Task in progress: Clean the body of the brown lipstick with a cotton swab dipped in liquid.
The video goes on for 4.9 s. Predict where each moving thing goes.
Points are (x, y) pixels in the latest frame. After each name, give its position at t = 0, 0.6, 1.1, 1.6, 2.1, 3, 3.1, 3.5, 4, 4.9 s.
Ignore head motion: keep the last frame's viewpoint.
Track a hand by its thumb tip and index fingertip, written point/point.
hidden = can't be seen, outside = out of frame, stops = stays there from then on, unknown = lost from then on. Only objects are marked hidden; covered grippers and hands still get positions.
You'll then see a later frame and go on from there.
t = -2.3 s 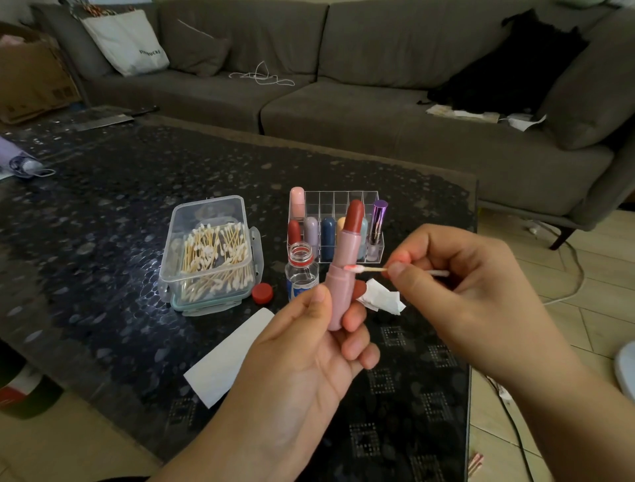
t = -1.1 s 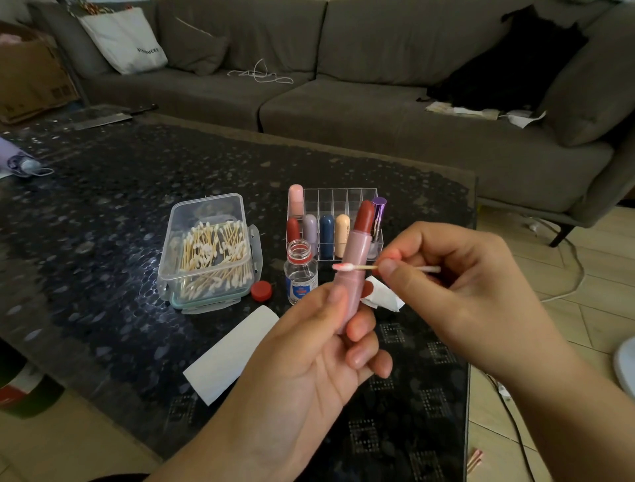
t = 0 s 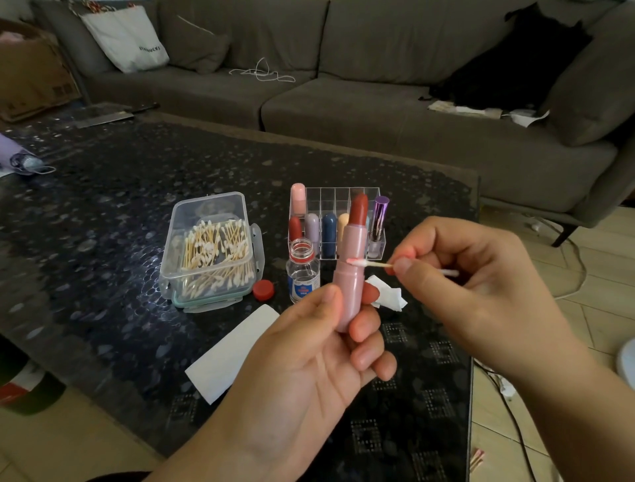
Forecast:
brown lipstick in pink tube: (351, 262) (350, 260) (344, 259) (340, 256) (344, 254) (337, 254) (339, 253) (337, 252) (333, 248) (346, 252)
pink-stained cotton swab: (400, 266) (400, 261) (397, 273) (391, 266) (382, 266) (383, 275) (389, 267) (388, 269) (398, 267) (391, 258)
left hand: (357, 288)/(389, 296) (351, 285)/(393, 298) (347, 295)/(377, 297) (350, 291)/(368, 288) (340, 293)/(375, 273) (364, 306)/(354, 268) (363, 306)/(369, 270) (376, 281)/(368, 265) (354, 273)/(364, 263) (375, 285)/(362, 266)
right hand: (390, 263)/(396, 284) (385, 261)/(392, 277) (382, 272)/(390, 283) (385, 267)/(381, 275) (380, 272)/(375, 275) (375, 280)/(380, 293) (380, 274)/(387, 284) (381, 274)/(388, 285) (389, 271)/(393, 278) (384, 261)/(388, 276)

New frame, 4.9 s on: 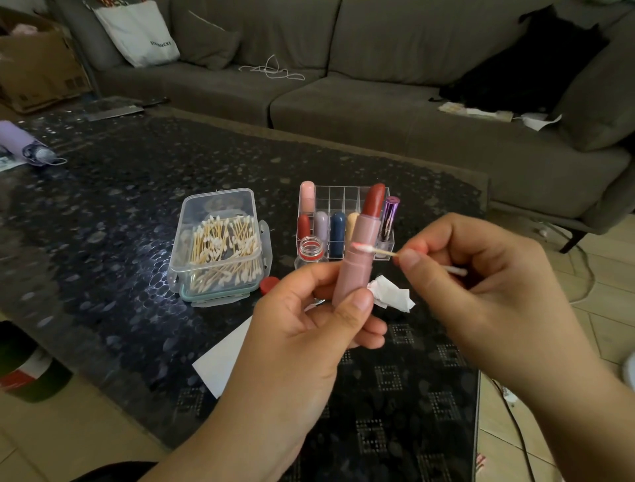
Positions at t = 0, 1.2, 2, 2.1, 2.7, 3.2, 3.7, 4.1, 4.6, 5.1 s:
brown lipstick in pink tube: (360, 250) (356, 249) (334, 244) (324, 249) (376, 296) (376, 301) stops
pink lipstick cap: hidden hidden hidden hidden hidden (301, 323) (306, 319) (310, 316) (328, 313) (329, 312)
pink-stained cotton swab: (407, 257) (401, 264) (425, 249) (433, 246) (451, 272) (442, 287) (442, 276) (395, 319) (404, 308) (397, 304)
left hand: (389, 284)/(375, 265) (377, 292)/(355, 271) (340, 275)/(359, 274) (336, 283)/(341, 274) (380, 310)/(376, 303) (383, 311)/(374, 307) (386, 313)/(371, 295) (314, 331)/(295, 323) (348, 335)/(337, 311) (332, 322)/(354, 293)
right hand: (399, 261)/(402, 276) (391, 267)/(397, 287) (419, 244)/(423, 268) (431, 246)/(425, 264) (451, 269)/(447, 281) (440, 283)/(438, 295) (439, 275)/(436, 288) (387, 320)/(394, 331) (401, 315)/(399, 326) (383, 318)/(385, 320)

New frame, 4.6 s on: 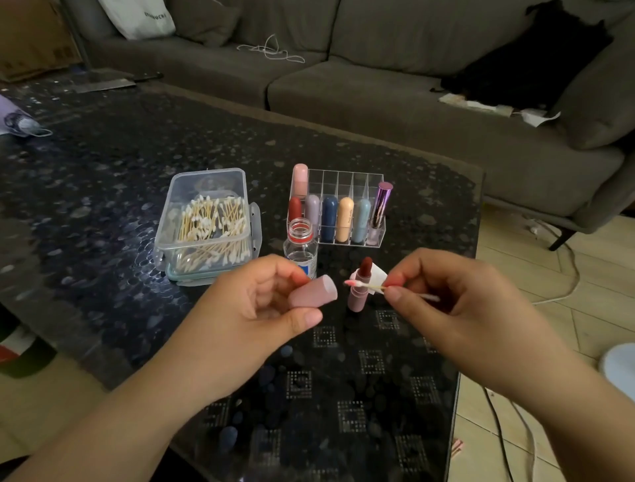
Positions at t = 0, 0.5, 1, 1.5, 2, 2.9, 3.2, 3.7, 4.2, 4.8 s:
pink-stained cotton swab: (389, 290) (382, 285) (377, 298) (375, 292) (375, 295) (377, 295) (372, 296) (374, 295) (375, 305) (373, 298)
left hand: (332, 316)/(322, 291) (315, 301)/(340, 274) (319, 302)/(346, 282) (311, 296)/(337, 280) (319, 297)/(345, 281) (315, 293)/(345, 280) (310, 277)/(344, 288) (307, 282)/(338, 283) (309, 294)/(344, 279) (304, 285)/(331, 275)
right hand: (385, 297)/(384, 308) (367, 299)/(369, 300) (363, 307)/(362, 317) (361, 300)/(364, 308) (364, 306)/(369, 316) (364, 303)/(365, 310) (360, 304)/(361, 311) (362, 305)/(363, 313) (362, 311)/(371, 322) (361, 308)/(358, 311)

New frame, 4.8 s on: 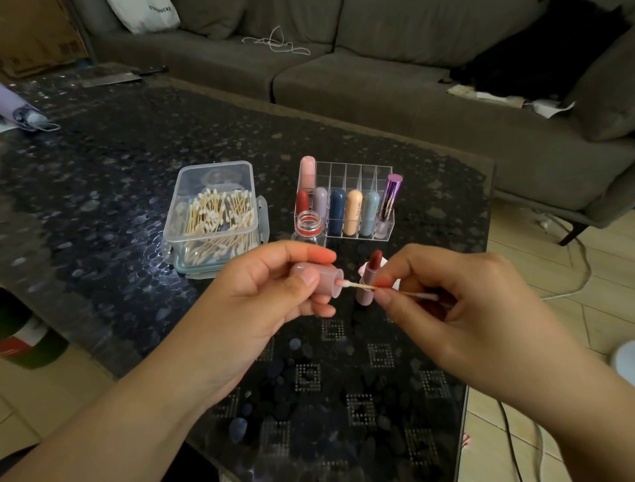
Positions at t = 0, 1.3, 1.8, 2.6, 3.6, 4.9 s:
brown lipstick in pink tube: (369, 278) (369, 278) (369, 278) (378, 267) (384, 313) (292, 251)
pink lipstick cap: (320, 279) (305, 280) (327, 290) (325, 296) hidden (319, 288)
pink-stained cotton swab: (385, 290) (394, 289) (374, 322) stops
left hand: (315, 277)/(342, 267) (311, 279)/(318, 268) (332, 292)/(335, 277) (379, 296)/(368, 270) (406, 337)/(410, 327) (297, 272)/(302, 254)
right hand: (373, 301)/(369, 304) (382, 292)/(389, 304) (363, 320)/(363, 312) (365, 270)/(366, 272) (390, 288)/(360, 288) (316, 295)/(307, 280)

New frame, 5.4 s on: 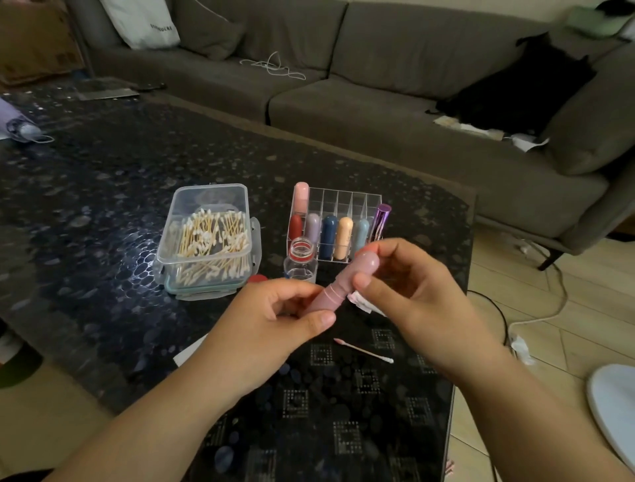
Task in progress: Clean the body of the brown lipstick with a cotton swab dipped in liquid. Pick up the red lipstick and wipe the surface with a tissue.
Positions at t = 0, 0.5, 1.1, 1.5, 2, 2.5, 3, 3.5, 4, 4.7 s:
brown lipstick in pink tube: (330, 298) (325, 284) (318, 181) (314, 205) stops
pink lipstick cap: (358, 270) (351, 264) (324, 157) (317, 182) stops
red lipstick: (295, 233) (295, 233) (295, 233) (295, 233) (291, 235) (298, 190) (313, 314) (305, 295) (320, 289) (353, 304)
red lipstick cap: (296, 222) (296, 222) (296, 222) (296, 222) (293, 220) (313, 173) (332, 300) (352, 299) (345, 330) hidden
left hand: (332, 315)/(343, 297) (337, 294)/(344, 265) (285, 196)/(279, 189) (287, 200)/(289, 188) (281, 216)/(281, 204) (285, 210)/(280, 188) (327, 322)/(327, 310) (309, 306)/(315, 304) (312, 300)/(341, 302) (347, 321)/(369, 313)
right hand: (349, 275)/(350, 262) (338, 275)/(339, 254) (319, 159)/(321, 155) (314, 180)/(316, 180) (293, 222)/(297, 209) (311, 165)/(309, 161) (337, 285)/(335, 291) (352, 306)/(355, 299) (349, 282)/(342, 270) (354, 288)/(347, 279)

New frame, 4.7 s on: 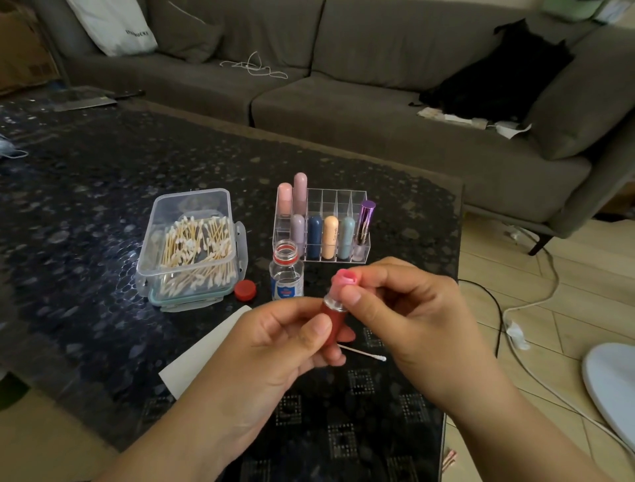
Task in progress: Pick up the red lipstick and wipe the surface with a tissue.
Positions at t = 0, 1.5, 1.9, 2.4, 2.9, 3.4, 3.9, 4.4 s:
red lipstick: (335, 307) (336, 306) (334, 304) (332, 303) (334, 300) (342, 299) (343, 304) (296, 289)
left hand: (331, 324)/(354, 314) (339, 329)/(347, 323) (326, 289)/(356, 321) (330, 310)/(348, 320) (340, 324)/(339, 303) (350, 335)/(340, 311) (354, 324)/(357, 306) (302, 308)/(308, 303)
right hand: (333, 291)/(327, 282) (349, 294)/(329, 278) (338, 290)/(326, 274) (348, 297)/(323, 273) (343, 295)/(324, 281) (346, 296)/(333, 295) (340, 304)/(329, 306) (375, 298)/(381, 265)

